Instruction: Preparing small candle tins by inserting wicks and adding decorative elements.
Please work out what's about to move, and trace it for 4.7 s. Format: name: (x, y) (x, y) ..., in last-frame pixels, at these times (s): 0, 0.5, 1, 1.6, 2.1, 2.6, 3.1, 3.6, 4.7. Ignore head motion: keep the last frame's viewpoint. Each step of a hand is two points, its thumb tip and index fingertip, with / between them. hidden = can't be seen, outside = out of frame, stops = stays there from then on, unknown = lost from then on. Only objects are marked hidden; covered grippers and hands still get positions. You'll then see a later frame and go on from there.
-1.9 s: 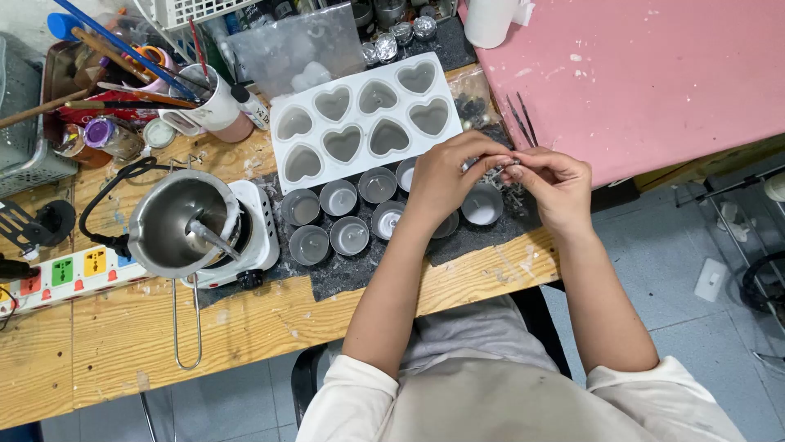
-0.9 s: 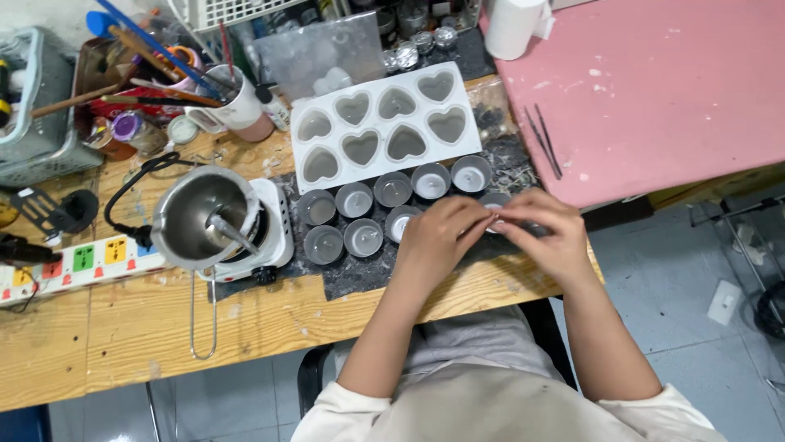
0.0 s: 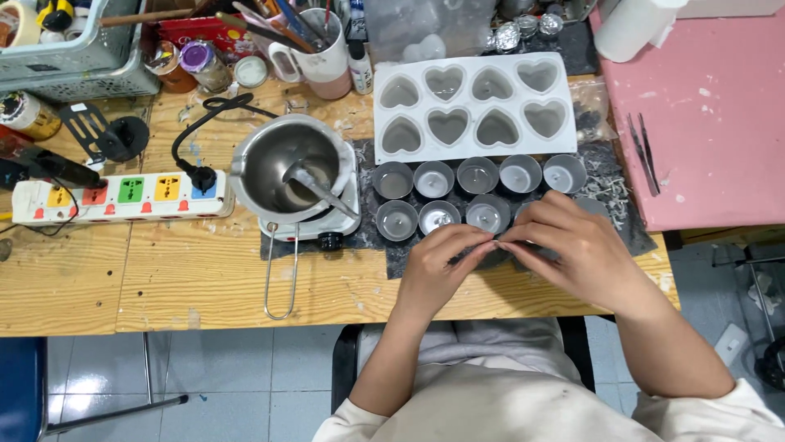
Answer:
short candle wick with metal tab: (495, 243) (437, 181) (390, 176) stops
left hand: (491, 249)/(488, 234) (436, 226)/(428, 207) (436, 225)/(405, 194) (435, 223)/(406, 194) (436, 223)/(407, 194) (437, 223)/(408, 195) (443, 225)/(437, 201) (540, 210)/(542, 187) (571, 163)/(578, 160)
right hand: (510, 249)/(507, 237) (458, 187)/(458, 175) (400, 177)/(398, 169) (399, 178)/(397, 171) (400, 179)/(397, 172) (399, 178)/(397, 167) (420, 157)/(418, 148) (626, 159)/(626, 151) (589, 180)/(595, 167)

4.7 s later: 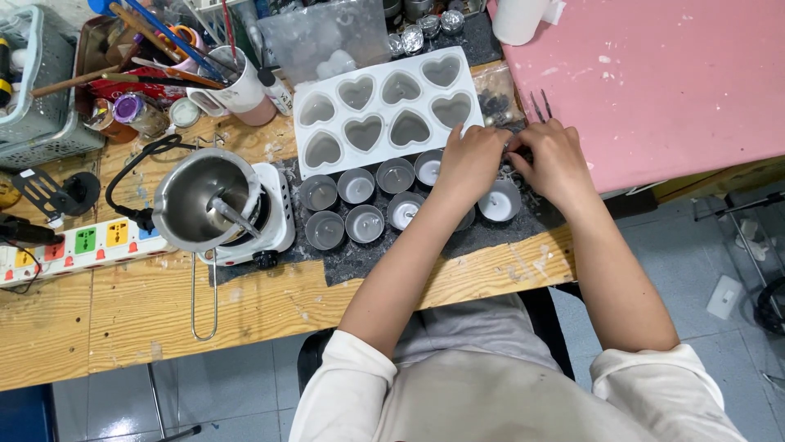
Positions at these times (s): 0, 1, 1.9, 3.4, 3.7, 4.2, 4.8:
left hand: (493, 150)/(500, 146) (499, 153)/(502, 140) (500, 155)/(494, 141) (493, 154)/(492, 137) (491, 154)/(496, 138) (525, 163)/(523, 149) (531, 162)/(512, 154)
right hand: (515, 163)/(517, 150) (517, 162)/(520, 151) (514, 168)/(516, 160) (520, 163)/(520, 155) (531, 150)/(535, 149) (544, 145)/(545, 137) (542, 156)/(542, 153)

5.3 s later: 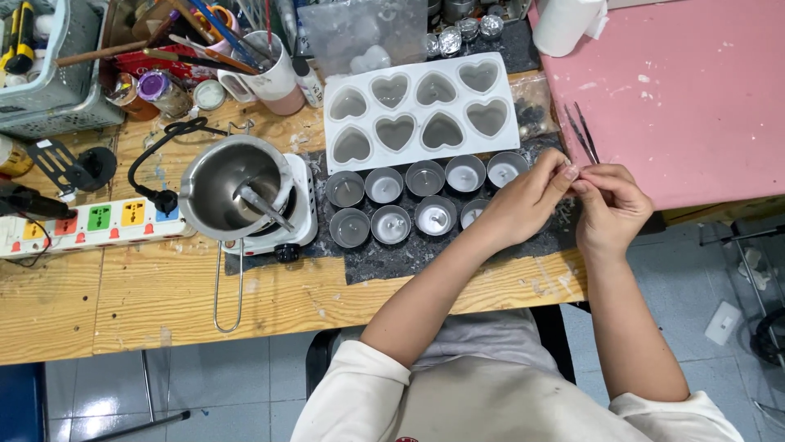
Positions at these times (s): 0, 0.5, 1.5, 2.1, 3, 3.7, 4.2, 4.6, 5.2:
short candle wick with metal tab: (573, 174) (571, 175) (563, 189) (559, 195) (565, 172) (560, 169) (563, 174) (558, 176) (562, 171)
left hand: (573, 172)/(562, 176) (571, 172)/(547, 171) (566, 171)/(551, 202) (559, 174)/(549, 202) (545, 154)/(553, 152) (556, 176)/(563, 160) (552, 176)/(559, 165) (550, 175)/(555, 168) (554, 170)/(557, 162)
right hand: (576, 180)/(585, 177) (575, 181)/(581, 168) (565, 189)/(575, 198) (561, 195)/(573, 199) (568, 174)/(573, 167) (571, 174)/(574, 167) (568, 177)/(571, 175) stops

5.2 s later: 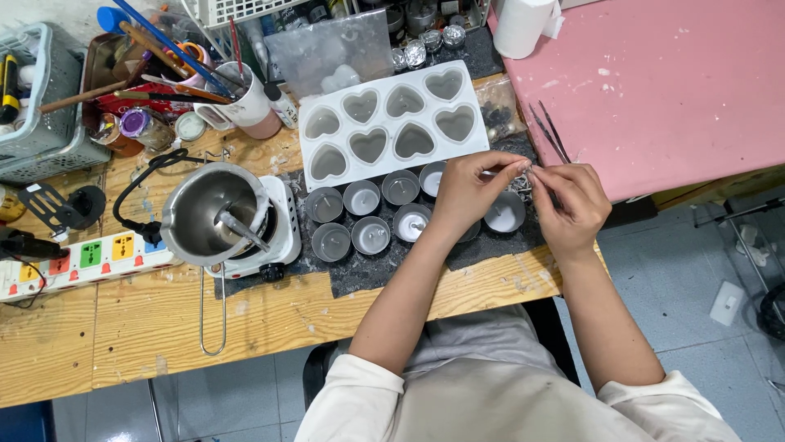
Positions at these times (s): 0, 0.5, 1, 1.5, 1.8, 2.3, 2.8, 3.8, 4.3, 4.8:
short candle wick with metal tab: (529, 168) (529, 166) (487, 160) (451, 156) (442, 149) (454, 114) (454, 129) stops
left hand: (521, 167)/(524, 160) (521, 162)/(520, 155) (475, 179)/(480, 152) (446, 167)/(445, 148) (441, 162)/(438, 140) (439, 169)/(433, 150) (457, 180)/(446, 153) stops
right hand: (531, 176)/(537, 169) (531, 174)/(538, 171) (499, 165)/(498, 159) (466, 153)/(465, 147) (454, 144)/(451, 137) (460, 112)/(462, 103) (460, 124)/(460, 117) stops

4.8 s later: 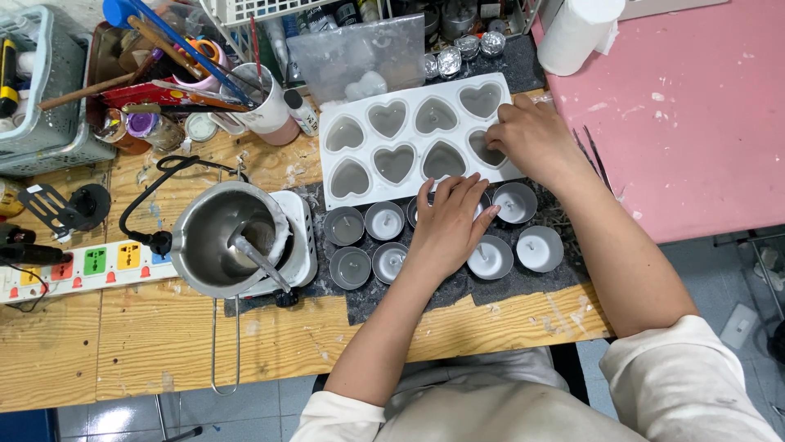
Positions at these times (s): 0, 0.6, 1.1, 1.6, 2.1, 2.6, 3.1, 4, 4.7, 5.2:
short candle wick with metal tab: hidden hidden hidden hidden (565, 223) (574, 208) (569, 224) (520, 226) (452, 169) (432, 178)
left hand: (495, 212)/(485, 183) (495, 212)/(485, 182) (501, 212)/(508, 188) (545, 213)/(561, 178) (545, 214)/(562, 190) (555, 224)/(563, 199) (564, 233)/(571, 211) (511, 230)/(509, 213) (419, 201)/(419, 187) (435, 196)/(424, 179)
right hand: (493, 147)/(496, 144) (501, 148)/(497, 138) (594, 182)/(597, 163) (570, 231)/(569, 215) (573, 231)/(577, 218) (589, 216)/(585, 200) (584, 227)/(584, 217) (537, 232)/(538, 219) (463, 169)/(468, 159) (439, 175)/(440, 165)

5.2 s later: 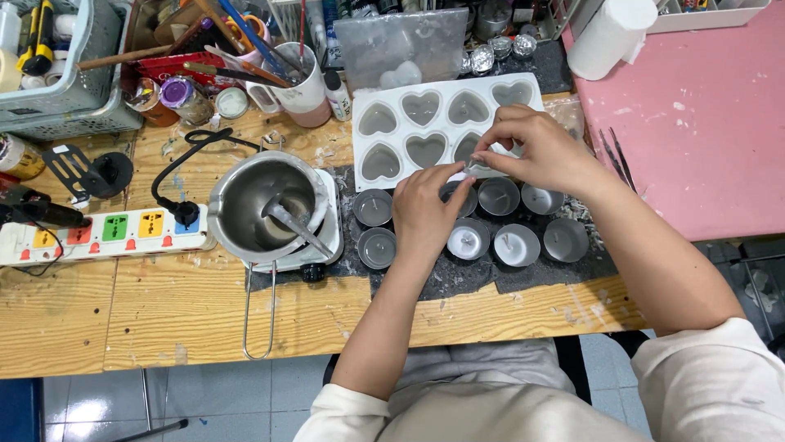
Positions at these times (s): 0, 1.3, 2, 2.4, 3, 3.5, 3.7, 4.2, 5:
short candle wick with metal tab: (471, 163) (474, 148) (474, 148) (477, 148) (476, 148) (480, 154) stops
left hand: (471, 181)/(461, 165) (461, 190)/(461, 170) (461, 189)/(461, 171) (462, 188)/(461, 171) (461, 189)/(462, 171) (465, 187)/(466, 169) (486, 192)/(492, 174) (579, 218)/(587, 202) (589, 233)/(588, 201)
right hand: (477, 161)/(478, 152) (478, 151)/(481, 144) (479, 154)/(484, 146) (482, 154)/(484, 145) (482, 154)/(483, 146) (540, 143)/(537, 133) (598, 168)/(599, 152) (596, 230)/(596, 215) (597, 215)/(599, 209)

